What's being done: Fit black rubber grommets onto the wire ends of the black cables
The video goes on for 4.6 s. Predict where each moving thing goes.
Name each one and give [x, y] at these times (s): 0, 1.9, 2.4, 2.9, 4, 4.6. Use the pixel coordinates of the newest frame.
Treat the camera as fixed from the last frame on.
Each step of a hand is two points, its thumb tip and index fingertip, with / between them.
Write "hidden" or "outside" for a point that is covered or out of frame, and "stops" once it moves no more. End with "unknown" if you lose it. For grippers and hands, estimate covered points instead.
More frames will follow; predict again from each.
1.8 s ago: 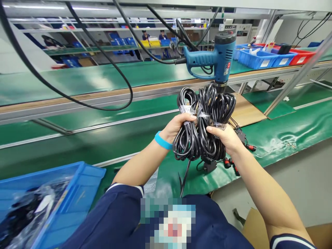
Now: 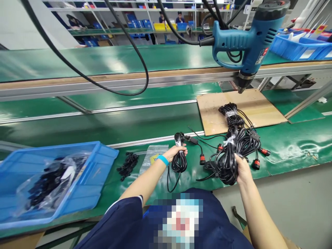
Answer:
coiled black cable: [179, 152] [202, 172] stops
coiled black cable: [228, 158] [191, 172] [189, 160] [200, 97] [183, 122] [195, 138]
coiled black cable: [245, 145] hidden hidden hidden [216, 146] hidden
left hand: [186, 146]/[187, 145] [192, 177]/[191, 173] [193, 162]/[196, 164] [198, 105]/[215, 103] [180, 130]/[207, 118] [189, 150]/[214, 145]

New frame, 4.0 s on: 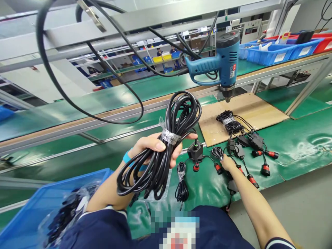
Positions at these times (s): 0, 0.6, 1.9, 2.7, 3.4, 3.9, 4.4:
coiled black cable: [166, 142] [180, 154] [203, 180] [176, 155] [170, 153] [186, 167] [166, 155]
coiled black cable: [219, 156] hidden hidden hidden [223, 163] stops
left hand: [161, 150]/[191, 134] [173, 167]/[201, 157] [210, 198]/[210, 185] [174, 162]/[193, 148] [163, 167]/[191, 146] [190, 169]/[194, 162] [174, 160]/[175, 147]
right hand: [219, 158]/[222, 157] [208, 153]/[206, 152] [221, 156]/[226, 148] [202, 170]/[205, 150] [203, 164]/[204, 162] [220, 172]/[220, 175] unknown

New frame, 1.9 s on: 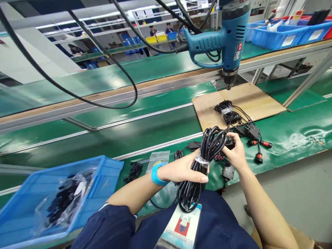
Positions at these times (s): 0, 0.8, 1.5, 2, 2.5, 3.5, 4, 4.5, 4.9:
coiled black cable: [178, 159] [178, 159] [178, 159] [178, 159] [178, 159] [179, 166] [163, 146] [179, 144] [168, 150]
coiled black cable: [201, 165] [174, 139] [168, 137] [184, 154] [163, 142] [223, 116] [188, 131] [191, 145] [177, 155]
left hand: [208, 182]/[208, 170] [173, 147]/[192, 134] [161, 151]/[190, 131] [188, 156]/[191, 150] [171, 147]/[172, 134] [183, 167]/[180, 165] [176, 156]/[181, 150] [177, 144]/[175, 139] [170, 153]/[182, 145]
right hand: [220, 144]/[225, 136] [200, 157]/[203, 138] [201, 152]/[202, 149] [216, 159]/[216, 162] unknown

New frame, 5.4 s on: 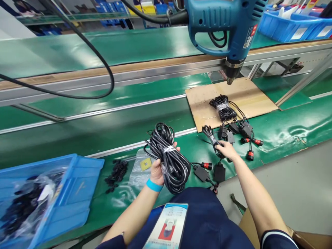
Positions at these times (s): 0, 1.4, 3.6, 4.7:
coiled black cable: [158, 152] [161, 132] hidden hidden
coiled black cable: [170, 156] [176, 134] hidden hidden
coiled black cable: [214, 142] [175, 116] hidden hidden
left hand: [160, 160]/[174, 144] [146, 137]/[167, 123] unknown
right hand: [216, 147]/[215, 147] [190, 174]/[190, 178] outside outside

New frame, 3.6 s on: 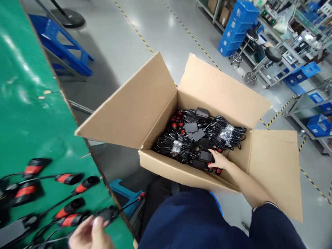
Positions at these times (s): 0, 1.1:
right hand: [211, 164]/[209, 151] [213, 165]/[211, 160]

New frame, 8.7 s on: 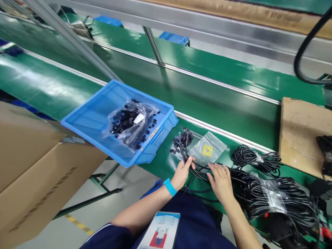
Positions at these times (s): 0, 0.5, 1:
bunch of coiled black cables: [272, 197] [235, 180] [235, 180]
left hand: [192, 156]/[194, 160] [174, 166]/[188, 172] [191, 139]/[194, 138]
right hand: [209, 173]/[208, 165] [216, 162]/[219, 154] [215, 160]/[216, 157]

